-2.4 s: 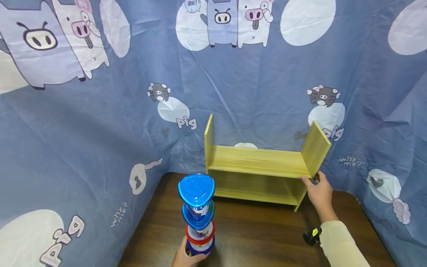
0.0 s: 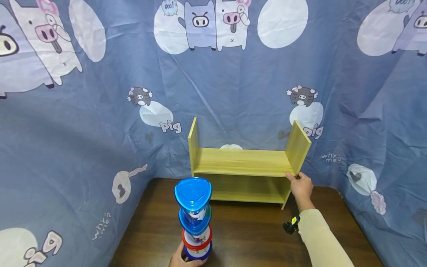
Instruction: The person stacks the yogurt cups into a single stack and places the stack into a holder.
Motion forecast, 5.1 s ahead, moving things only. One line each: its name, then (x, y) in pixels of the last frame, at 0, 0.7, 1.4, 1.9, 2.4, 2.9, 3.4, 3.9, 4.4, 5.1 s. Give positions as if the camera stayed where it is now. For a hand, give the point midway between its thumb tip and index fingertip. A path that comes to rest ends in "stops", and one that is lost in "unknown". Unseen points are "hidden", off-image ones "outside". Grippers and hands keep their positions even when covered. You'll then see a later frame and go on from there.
stack of four yogurt cups: (195, 222) (205, 213) (223, 194) (222, 186) (221, 168) (219, 152) (222, 140) (226, 133) (231, 131) (233, 128)
left hand: (196, 240) (206, 230) (221, 217) (221, 210) (218, 194) (217, 180) (220, 171) (225, 166) (228, 165) (231, 161)

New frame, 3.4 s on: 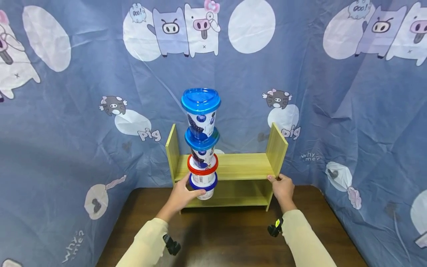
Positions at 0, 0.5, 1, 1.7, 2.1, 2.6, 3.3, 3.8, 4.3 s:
stack of four yogurt cups: (202, 145) (206, 138) (210, 136) (212, 133) (216, 130) (218, 125) (218, 122) stops
left hand: (201, 177) (206, 172) (209, 170) (211, 166) (214, 163) (216, 158) (215, 154) stops

